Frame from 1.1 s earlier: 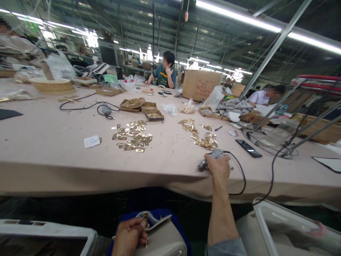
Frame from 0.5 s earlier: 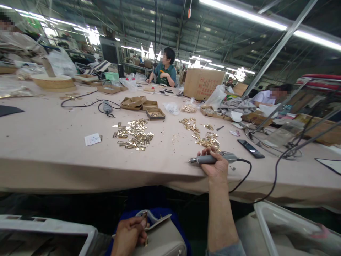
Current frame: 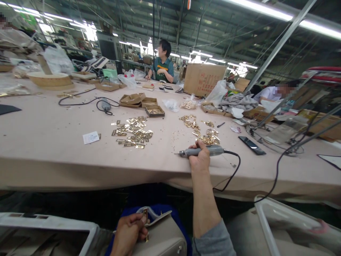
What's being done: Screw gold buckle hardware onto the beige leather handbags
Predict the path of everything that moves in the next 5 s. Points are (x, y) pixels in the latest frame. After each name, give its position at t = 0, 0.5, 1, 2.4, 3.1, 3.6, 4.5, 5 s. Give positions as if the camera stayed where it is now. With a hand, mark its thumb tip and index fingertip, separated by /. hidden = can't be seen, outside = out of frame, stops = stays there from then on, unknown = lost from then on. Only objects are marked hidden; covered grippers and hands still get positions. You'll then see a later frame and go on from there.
gray electric screwdriver: (202, 151) (201, 150) (203, 152) (172, 196) (163, 200) (158, 203) (207, 153) (203, 154)
beige leather handbag: (161, 236) (161, 235) (160, 236) (148, 253) (146, 255) outside (159, 242) (160, 238)
left hand: (150, 215)/(148, 221) (149, 214)/(147, 221) (149, 214)/(147, 221) (149, 218)/(150, 221) (147, 220)/(149, 223) (147, 223)/(149, 229) (149, 214)/(149, 219) (150, 213)/(149, 219)
right hand: (199, 140)/(202, 142) (197, 140)/(200, 142) (199, 141)/(202, 143) (158, 191)/(162, 192) (146, 201)/(151, 203) (138, 210)/(146, 212) (206, 141)/(207, 144) (201, 141)/(203, 145)

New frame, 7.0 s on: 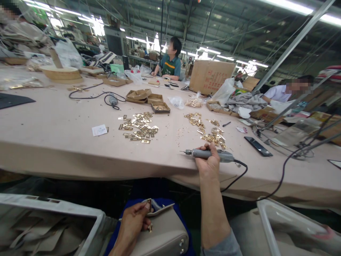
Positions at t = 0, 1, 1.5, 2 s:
gray electric screwdriver: (210, 155) (171, 196) (163, 203) (157, 204)
beige leather handbag: (162, 231) (150, 244) (148, 246) hidden
right hand: (211, 142)/(211, 145) (159, 193)/(163, 195) (144, 206)/(150, 211) (134, 226)/(145, 221)

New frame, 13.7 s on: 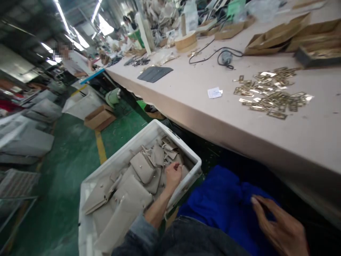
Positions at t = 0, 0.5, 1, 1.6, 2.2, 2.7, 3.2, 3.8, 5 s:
beige leather handbag: (158, 156) (154, 155) (153, 155) (283, 174) (274, 212) (281, 213) (280, 218) (305, 225) hidden
left hand: (179, 166)/(179, 165) (153, 160)/(151, 163) (143, 154)/(145, 159) (332, 217)/(309, 213) (266, 161)/(261, 168) (283, 189)/(271, 176) (254, 154)/(248, 155) (302, 180)/(279, 188) unknown

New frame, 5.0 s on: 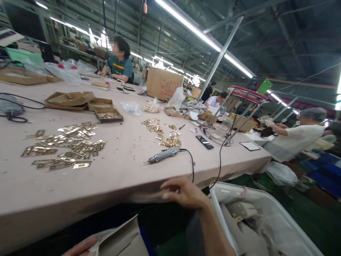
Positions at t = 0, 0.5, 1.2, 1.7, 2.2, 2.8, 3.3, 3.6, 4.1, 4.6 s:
gold buckle: hidden (175, 140) (125, 207) (108, 247) outside outside outside outside outside outside
right hand: (165, 197)/(162, 191) (176, 144)/(176, 143) (131, 207)/(128, 204) (107, 245)/(108, 236) outside outside outside outside outside outside

